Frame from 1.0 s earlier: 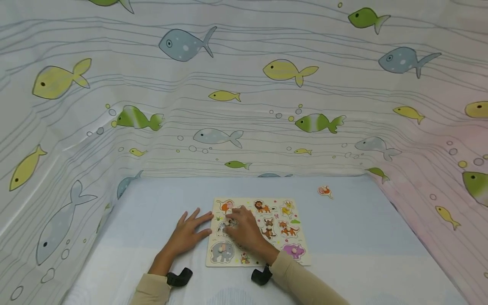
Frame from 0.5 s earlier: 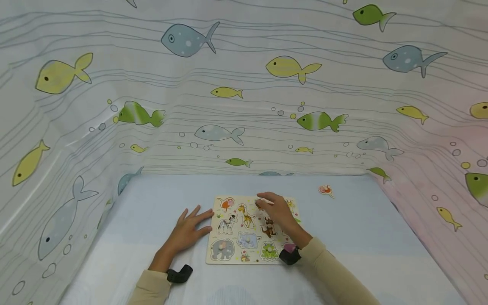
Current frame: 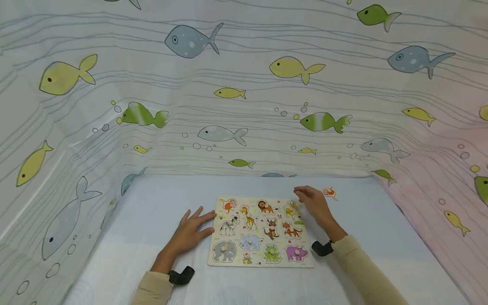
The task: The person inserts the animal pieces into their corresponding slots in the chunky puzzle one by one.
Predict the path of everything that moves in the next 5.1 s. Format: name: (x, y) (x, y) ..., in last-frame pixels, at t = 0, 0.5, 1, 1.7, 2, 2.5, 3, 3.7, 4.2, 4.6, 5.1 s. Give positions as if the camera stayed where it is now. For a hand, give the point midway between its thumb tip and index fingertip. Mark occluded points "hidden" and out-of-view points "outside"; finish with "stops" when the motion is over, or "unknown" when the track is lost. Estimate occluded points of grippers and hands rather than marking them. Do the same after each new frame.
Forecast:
orange flamingo puzzle piece: (330, 193) (330, 193) (330, 193) (328, 190) (328, 189) (328, 189) (328, 190) (323, 188) (314, 191) (302, 192) (283, 193)
right hand: (292, 190) (325, 180) (330, 184) (323, 186) (323, 187) (323, 187) (323, 188) (317, 188) (310, 193) (298, 193) (280, 194)

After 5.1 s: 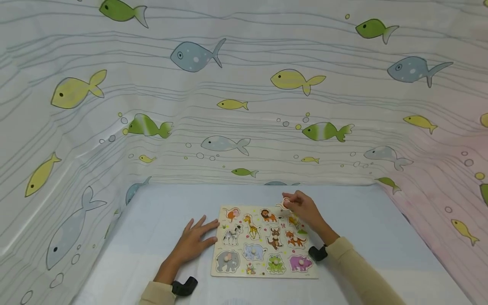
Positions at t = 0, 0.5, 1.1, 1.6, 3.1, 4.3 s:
orange flamingo puzzle piece: (285, 203) (266, 204) (246, 203) (236, 206) (228, 214) (229, 215)
right hand: (283, 204) (262, 207) (243, 203) (234, 204) (227, 212) (227, 216)

